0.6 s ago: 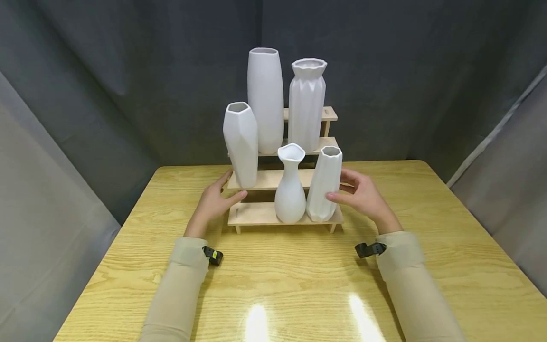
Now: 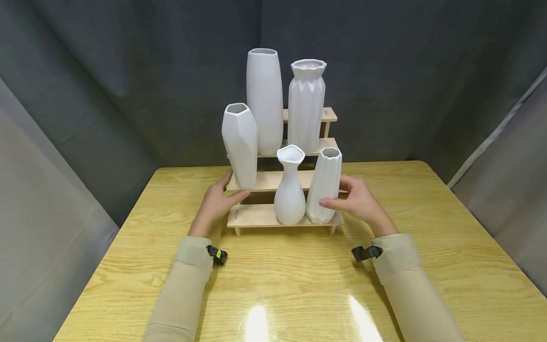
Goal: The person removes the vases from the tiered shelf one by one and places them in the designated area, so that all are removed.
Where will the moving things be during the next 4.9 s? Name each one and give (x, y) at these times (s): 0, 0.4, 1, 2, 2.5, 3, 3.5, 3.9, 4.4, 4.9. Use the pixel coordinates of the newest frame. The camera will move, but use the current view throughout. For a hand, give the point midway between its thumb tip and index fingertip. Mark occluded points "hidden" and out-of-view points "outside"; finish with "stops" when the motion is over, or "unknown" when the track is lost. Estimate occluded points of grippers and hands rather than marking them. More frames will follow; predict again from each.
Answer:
small white tapered ribbed vase: (325, 187) (325, 187) (330, 186) (352, 184) (365, 182) (369, 179) (366, 175) (361, 171) (358, 166) (354, 159)
right hand: (328, 192) (327, 194) (333, 193) (353, 192) (365, 189) (371, 185) (366, 180) (361, 176) (357, 171) (352, 163)

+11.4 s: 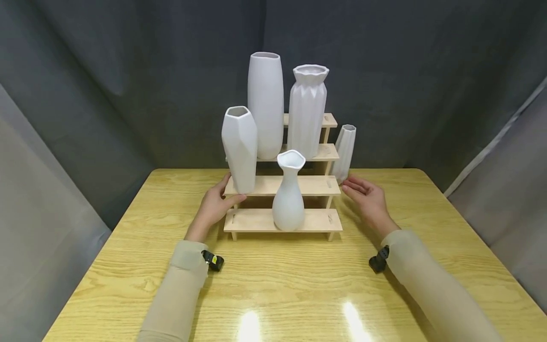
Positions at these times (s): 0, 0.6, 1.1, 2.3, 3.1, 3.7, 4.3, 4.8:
right hand: (352, 181) (354, 186) (355, 189) (330, 191) (321, 191) (312, 184) (305, 180) (299, 180)

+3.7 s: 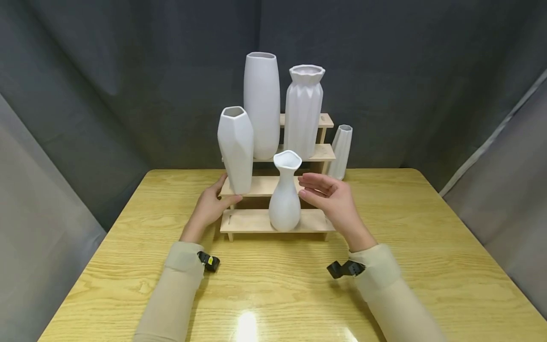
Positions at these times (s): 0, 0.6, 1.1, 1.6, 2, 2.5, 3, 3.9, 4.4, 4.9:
white bulbous vase with flared neck: (285, 194) (285, 194) (285, 194) (284, 194) (286, 194) (300, 194) (314, 195) (342, 191) (359, 188) (364, 181)
right hand: (309, 184) (301, 181) (295, 181) (289, 180) (292, 183) (306, 180) (322, 180) (350, 176) (367, 172) (374, 161)

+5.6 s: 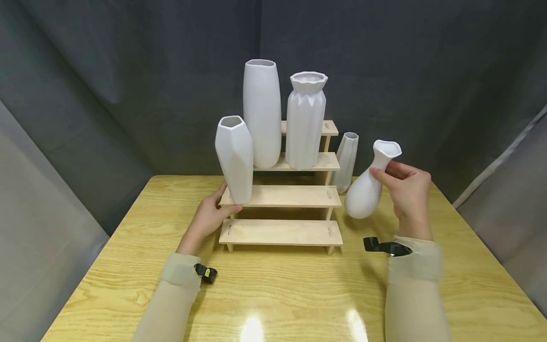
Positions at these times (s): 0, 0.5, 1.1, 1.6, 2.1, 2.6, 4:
white bulbous vase with flared neck: (370, 182) (370, 176) (375, 171) (374, 169) (371, 168) stops
right hand: (383, 163) (382, 159) (387, 155) (386, 152) (383, 153) (380, 155) (378, 156)

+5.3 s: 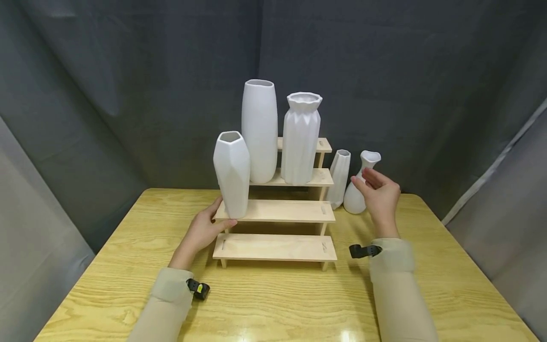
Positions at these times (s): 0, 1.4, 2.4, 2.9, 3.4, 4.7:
right hand: (364, 172) (306, 182) (276, 194) (267, 192) (260, 189) (246, 183)

